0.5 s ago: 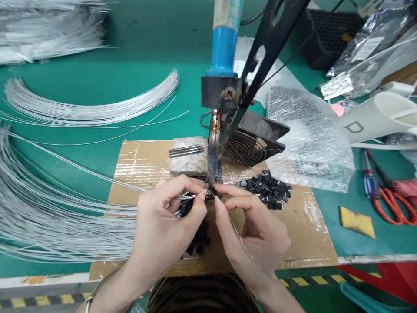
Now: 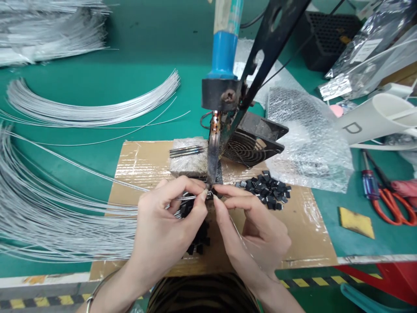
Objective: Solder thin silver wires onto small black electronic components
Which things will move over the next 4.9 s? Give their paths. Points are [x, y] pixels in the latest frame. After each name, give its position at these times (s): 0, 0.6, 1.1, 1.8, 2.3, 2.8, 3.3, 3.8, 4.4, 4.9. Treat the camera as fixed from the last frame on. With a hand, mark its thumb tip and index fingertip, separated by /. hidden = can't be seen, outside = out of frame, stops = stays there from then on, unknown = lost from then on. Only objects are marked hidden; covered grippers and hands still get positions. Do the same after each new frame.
thin solder wire: [240, 237] [241, 240] [292, 209] [298, 215] [296, 215] [302, 220] [257, 263] [246, 256] [259, 259] [260, 261]
pair of thin silver wires: [96, 176] [97, 176] [93, 185] [85, 200] [94, 199] stops
small black component: [211, 194] [211, 194] [200, 200] [194, 191] stops
pair of thin silver wires: [96, 135] [96, 135] [96, 135] [96, 135] [96, 134] [56, 137] [51, 243] [65, 240] [55, 226] [82, 217]
left hand: [200, 194]/[207, 200] [200, 195]/[206, 201] [188, 204]/[190, 210] [167, 203]/[171, 201] [171, 121]/[166, 112] [142, 121]/[145, 129] [181, 227]/[172, 241] [198, 231]/[201, 240] [203, 232]/[209, 244] [207, 228]/[205, 242]
right hand: [218, 205]/[219, 208] [218, 209]/[220, 213] [321, 205]/[275, 188] [324, 209]/[280, 198] [308, 203]/[277, 203] [319, 211]/[288, 209] [216, 235]/[214, 252] [209, 232]/[212, 249] [220, 232]/[213, 239] [217, 234]/[213, 246]

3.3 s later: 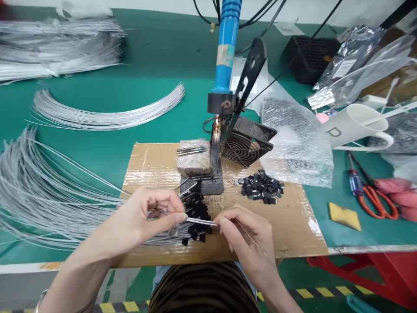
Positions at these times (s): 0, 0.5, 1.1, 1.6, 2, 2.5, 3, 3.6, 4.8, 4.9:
thin solder wire: [253, 240] [244, 237] [255, 239] [256, 241] [267, 223] [253, 231] [253, 231] [252, 228] stops
pair of thin silver wires: [101, 205] [106, 207] [96, 198] [114, 194] [113, 194] [121, 200] [123, 202] [123, 201] [128, 197] [127, 198]
left hand: [187, 213]/[180, 225] [202, 217]/[205, 226] [206, 218]/[211, 230] [210, 215]/[208, 229] [205, 212]/[202, 225] [204, 216]/[205, 224] [207, 213]/[205, 221] [208, 214]/[206, 226] stops
right hand: [218, 218]/[216, 234] [212, 218]/[214, 233] [221, 219]/[215, 226] [218, 220]/[215, 232] [241, 205]/[234, 208] [218, 217]/[214, 220] [219, 214]/[213, 212] [218, 216]/[214, 217] stops

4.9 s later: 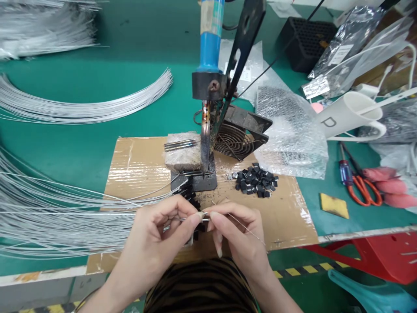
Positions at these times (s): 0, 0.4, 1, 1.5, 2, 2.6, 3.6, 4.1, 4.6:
pair of thin silver wires: [88, 210] [90, 197] [89, 215] stops
left hand: [202, 213]/[198, 230] [198, 216]/[198, 229] [197, 213]/[199, 225] [200, 216]/[199, 232] [198, 212]/[200, 228] [198, 212]/[200, 225] [200, 212]/[202, 224] [194, 209]/[198, 217] [197, 212]/[200, 220]
right hand: [211, 216]/[206, 217] [212, 214]/[209, 219] [212, 212]/[207, 217] [211, 212]/[210, 220] [214, 213]/[209, 216] [215, 210]/[206, 208] [224, 205]/[205, 208] [206, 212]/[204, 213] [209, 214]/[207, 215]

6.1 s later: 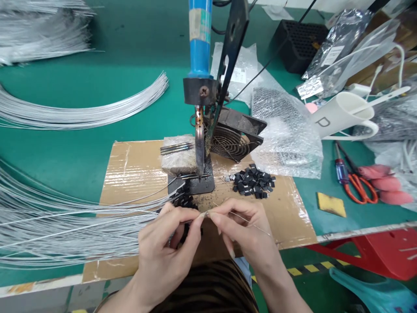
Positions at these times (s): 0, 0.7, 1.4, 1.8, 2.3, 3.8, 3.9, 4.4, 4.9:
thin solder wire: [250, 223] [238, 227] [245, 227] [249, 222] [247, 225] [250, 231] [252, 230] [265, 224] [262, 224]
left hand: [197, 220]/[201, 223] [196, 217]/[199, 221] [199, 220]/[202, 224] [200, 224]/[204, 231] [198, 218]/[201, 226] [200, 219]/[201, 228] [201, 220]/[202, 229] [196, 211]/[200, 214] [198, 211]/[198, 218]
right hand: [208, 215]/[210, 223] [212, 215]/[207, 218] [213, 216]/[211, 222] [212, 218]/[216, 229] [215, 218]/[210, 221] [215, 218]/[211, 225] [215, 218]/[210, 225] [238, 190]/[236, 187] [243, 189]/[239, 189]

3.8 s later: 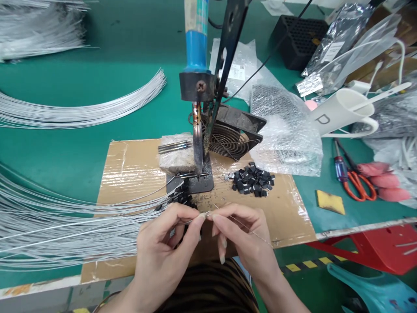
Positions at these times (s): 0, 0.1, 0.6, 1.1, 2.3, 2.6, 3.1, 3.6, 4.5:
thin solder wire: [250, 230] [251, 229] [264, 223] [261, 222] [249, 225] [247, 229] [243, 217] [229, 212] [232, 210]
pair of thin silver wires: [86, 226] [86, 226] [87, 226] [89, 225] [97, 205] [97, 204] [96, 200] [93, 195] [91, 190]
small black component: hidden hidden [236, 187] [238, 185] [209, 205] [211, 205] [207, 194] [204, 184] [203, 181]
left hand: [199, 218]/[200, 227] [199, 219]/[201, 229] [195, 210]/[198, 213] [197, 210]/[197, 217] [203, 207]/[203, 216] [202, 206]/[202, 215] [195, 196]/[197, 202] [192, 189]/[193, 196] [192, 182]/[193, 188]
right hand: [214, 217]/[209, 224] [213, 217]/[209, 224] [237, 189]/[235, 185] [242, 188]/[238, 188] [211, 202]/[207, 204] [219, 203]/[209, 198] [239, 200]/[231, 205] [215, 198]/[221, 207] [212, 192]/[219, 200]

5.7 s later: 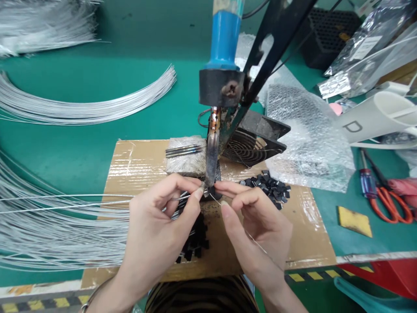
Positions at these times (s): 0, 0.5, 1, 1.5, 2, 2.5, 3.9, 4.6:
thin solder wire: [246, 232] [245, 232] [245, 234] [245, 235] [245, 236] [245, 236] [241, 241] [241, 245]
pair of thin silver wires: [88, 200] [85, 200] [84, 201] [83, 200] [84, 200] [84, 200] [80, 201] [79, 202]
right hand: [223, 205]/[230, 216] [222, 207]/[228, 218] [222, 207]/[227, 217] [220, 208]/[225, 217] [220, 207]/[225, 216] [221, 208]/[226, 217] [217, 212]/[221, 216] [218, 210]/[219, 214]

